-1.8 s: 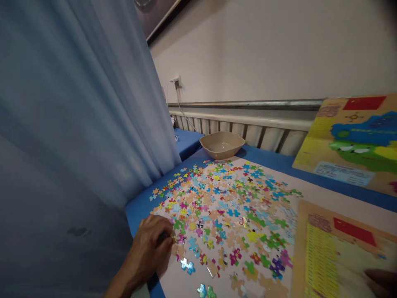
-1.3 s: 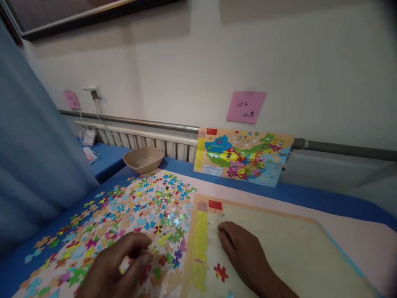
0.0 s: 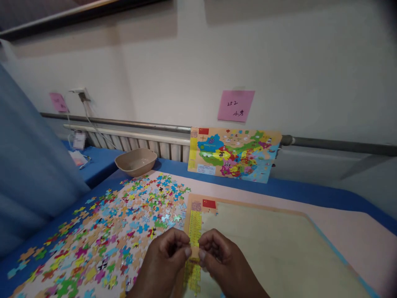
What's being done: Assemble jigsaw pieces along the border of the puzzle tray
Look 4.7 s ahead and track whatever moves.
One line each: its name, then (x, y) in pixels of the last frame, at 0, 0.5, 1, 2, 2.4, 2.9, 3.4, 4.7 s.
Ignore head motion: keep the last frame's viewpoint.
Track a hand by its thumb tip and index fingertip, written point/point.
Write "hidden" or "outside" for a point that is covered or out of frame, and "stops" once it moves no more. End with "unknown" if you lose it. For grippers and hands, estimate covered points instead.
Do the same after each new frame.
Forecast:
beige jigsaw piece: (195, 253) (195, 253) (197, 252) (198, 249) (215, 233) (211, 245) (207, 244) (208, 244)
left hand: (189, 249)/(186, 245) (188, 248)/(188, 246) (194, 252)/(191, 249) (193, 252)/(189, 250) (180, 242)/(184, 250) (193, 260)/(195, 269) stops
right hand: (199, 252)/(200, 251) (199, 251)/(197, 248) (202, 248)/(202, 251) (203, 256)/(200, 248) (219, 238)/(214, 230) (214, 247)/(211, 242) (214, 248)/(208, 242) (214, 246)/(212, 245)

